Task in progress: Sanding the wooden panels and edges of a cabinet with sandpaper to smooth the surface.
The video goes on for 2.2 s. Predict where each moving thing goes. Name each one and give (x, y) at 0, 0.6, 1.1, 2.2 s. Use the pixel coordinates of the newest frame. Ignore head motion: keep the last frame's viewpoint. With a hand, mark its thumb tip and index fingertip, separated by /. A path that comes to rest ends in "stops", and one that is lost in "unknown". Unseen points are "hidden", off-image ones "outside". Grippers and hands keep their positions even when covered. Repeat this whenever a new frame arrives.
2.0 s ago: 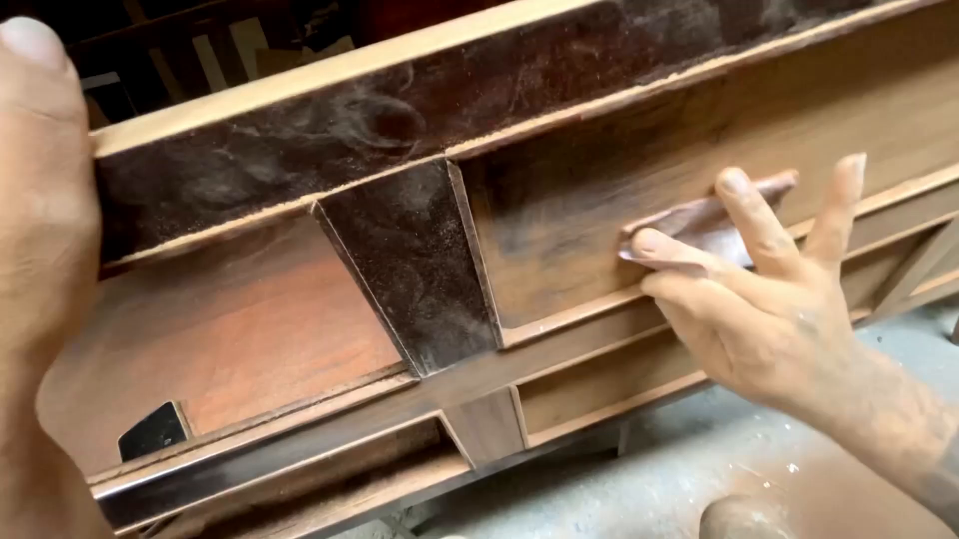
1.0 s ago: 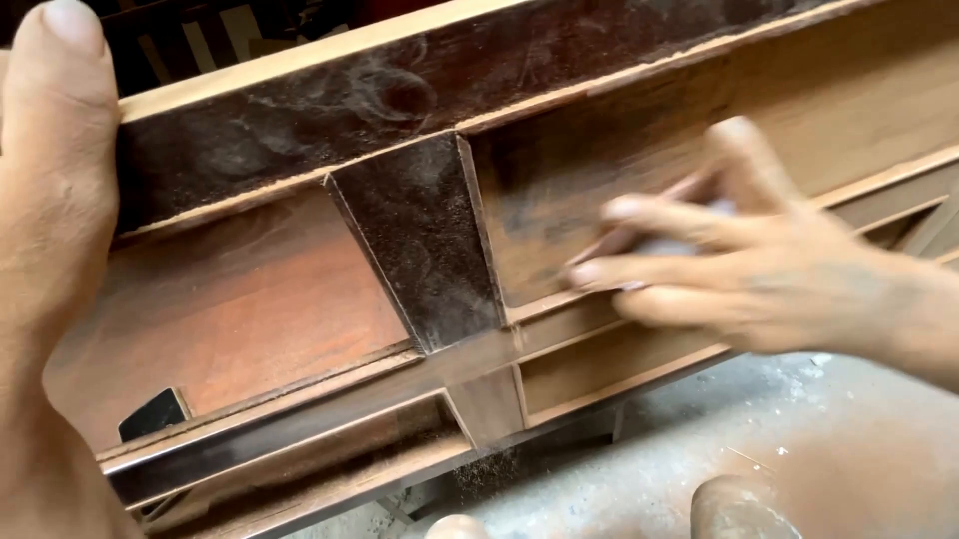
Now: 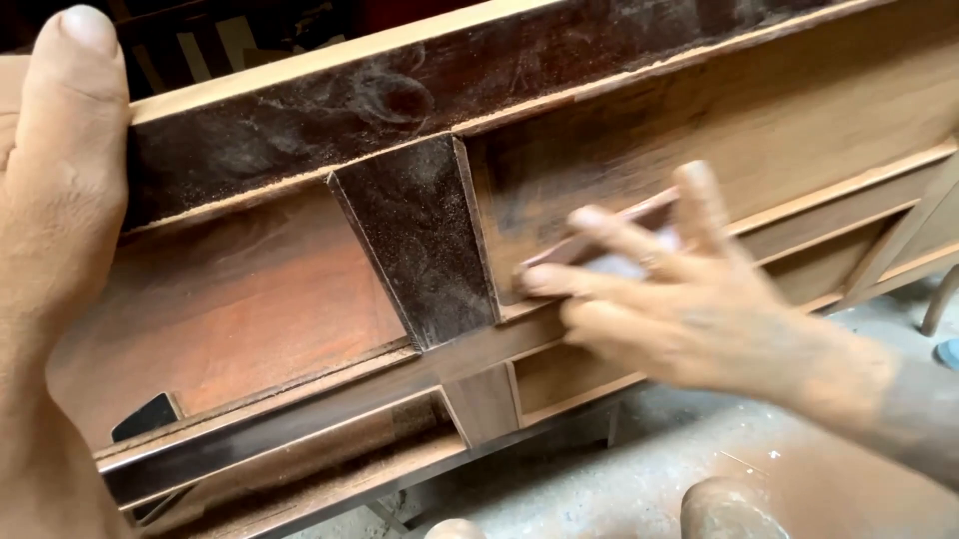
folded piece of sandpaper: (611, 249) (590, 271) (662, 246) (581, 257)
left hand: (87, 6)/(56, 183) outside/(48, 172) outside/(39, 190) (75, 9)/(48, 186)
right hand: (579, 334)/(590, 328) (542, 338)/(566, 341) (595, 315)/(614, 316) (554, 289)/(511, 255)

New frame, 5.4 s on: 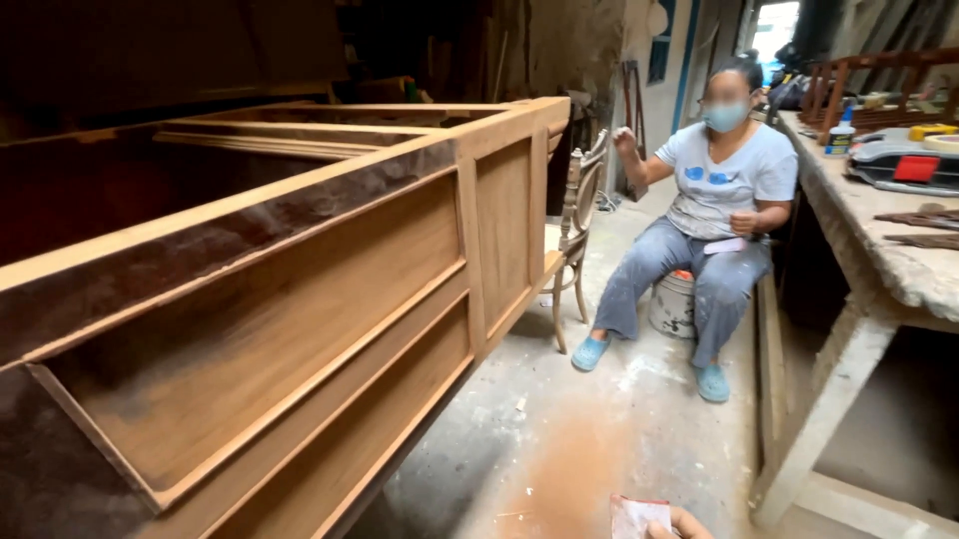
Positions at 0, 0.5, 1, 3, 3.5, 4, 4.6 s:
folded piece of sandpaper: hidden (439, 434) (214, 344) (295, 280) (297, 306) (242, 320) (242, 315)

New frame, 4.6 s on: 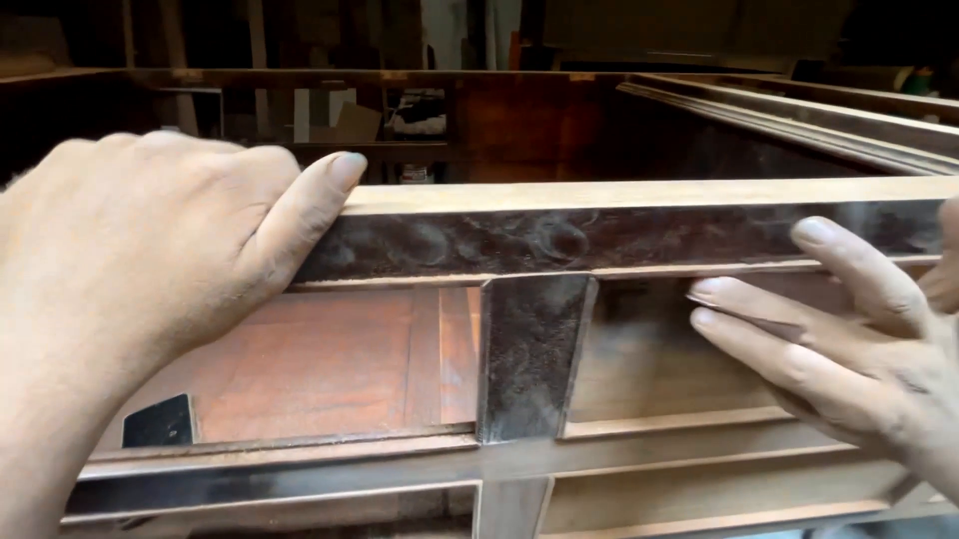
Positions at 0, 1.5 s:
folded piece of sandpaper: (779, 311) (678, 309)
left hand: (338, 163)/(246, 250) (317, 137)/(225, 245)
right hand: (732, 345)/(705, 321) (671, 335)/(618, 313)

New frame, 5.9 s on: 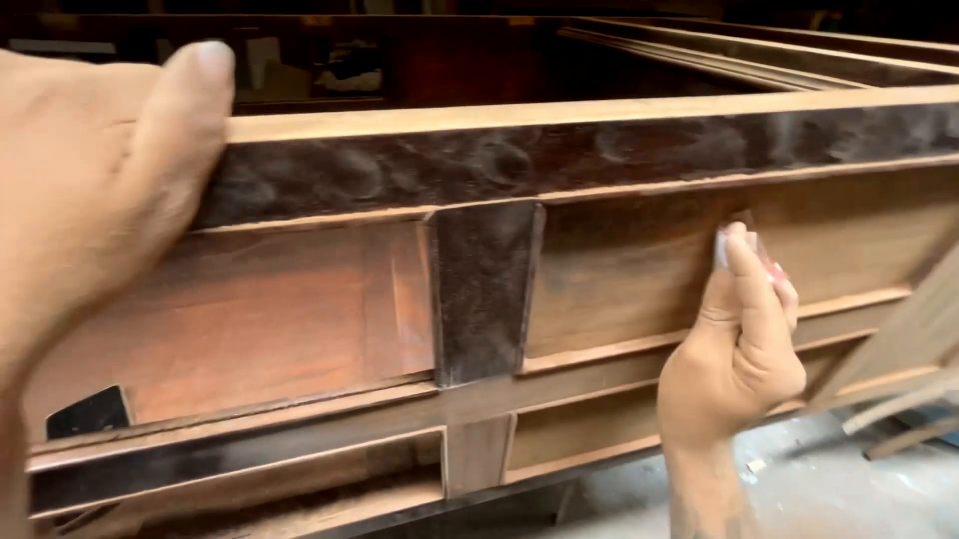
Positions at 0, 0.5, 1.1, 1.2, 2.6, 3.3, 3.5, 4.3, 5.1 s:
folded piece of sandpaper: (749, 252) (602, 271) (669, 247) (604, 261) (591, 266) (639, 229) (732, 225) (674, 230) (696, 250)
left hand: (207, 56)/(126, 192) (215, 39)/(135, 187) (211, 47)/(140, 204) (205, 47)/(127, 202) (104, 65)/(85, 145) (159, 44)/(84, 188) (161, 43)/(81, 198) (174, 45)/(92, 190) (211, 70)/(160, 179)
right hand: (684, 269)/(696, 247) (566, 270)/(572, 247) (613, 242)/(618, 215) (564, 259)/(561, 230) (537, 290)/(503, 259) (556, 287)/(527, 267) (701, 242)/(665, 244) (604, 279)/(558, 267) (650, 235)/(632, 240)

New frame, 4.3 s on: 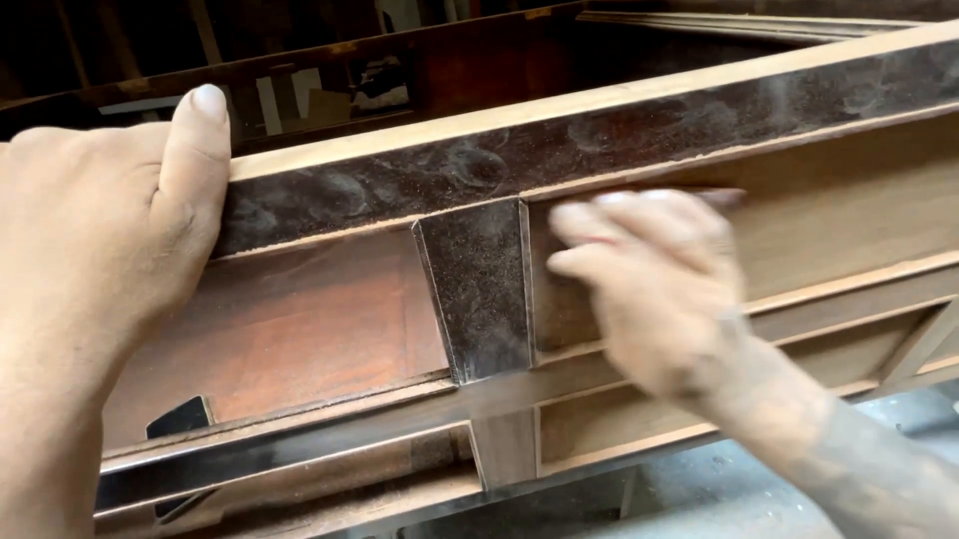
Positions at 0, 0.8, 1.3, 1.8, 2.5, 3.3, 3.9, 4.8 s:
folded piece of sandpaper: (667, 207) (697, 225) (649, 230) (654, 235) (718, 336) (677, 288) (635, 284) (632, 267)
left hand: (197, 95)/(144, 227) (228, 112)/(201, 211) (223, 108)/(202, 223) (220, 111)/(180, 217) (216, 107)/(196, 193) (210, 96)/(193, 222) (232, 98)/(193, 219) (218, 101)/(187, 230)
right hand: (600, 263)/(557, 255) (648, 215)/(631, 221) (592, 254)/(566, 253) (605, 291)/(582, 296) (694, 348)/(684, 382) (623, 281)/(649, 250) (595, 242)/(631, 282) (592, 225)/(620, 267)

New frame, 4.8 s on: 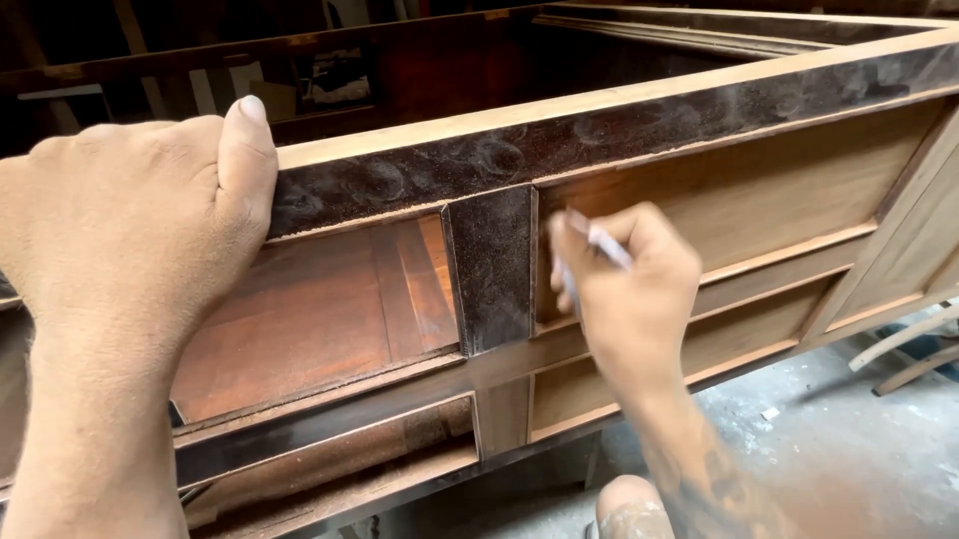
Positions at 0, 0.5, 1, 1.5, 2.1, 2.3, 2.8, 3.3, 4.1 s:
folded piece of sandpaper: (590, 252) (583, 252) (590, 243) (582, 248) (579, 261) (579, 257) (583, 230) (667, 218) (569, 238)
left hand: (220, 106)/(187, 227) (228, 116)/(193, 218) (233, 114)/(196, 220) (229, 117)/(199, 228) (231, 116)/(193, 227) (226, 118)/(193, 234) (227, 124)/(194, 235) (222, 115)/(182, 241) (229, 116)/(196, 231)
right hand: (558, 217)/(581, 251) (547, 230)/(571, 247) (558, 210)/(575, 237) (549, 219)/(567, 241) (550, 233)/(566, 259) (548, 234)/(562, 252) (550, 200)/(565, 224) (644, 174)/(654, 194) (544, 213)/(561, 251)

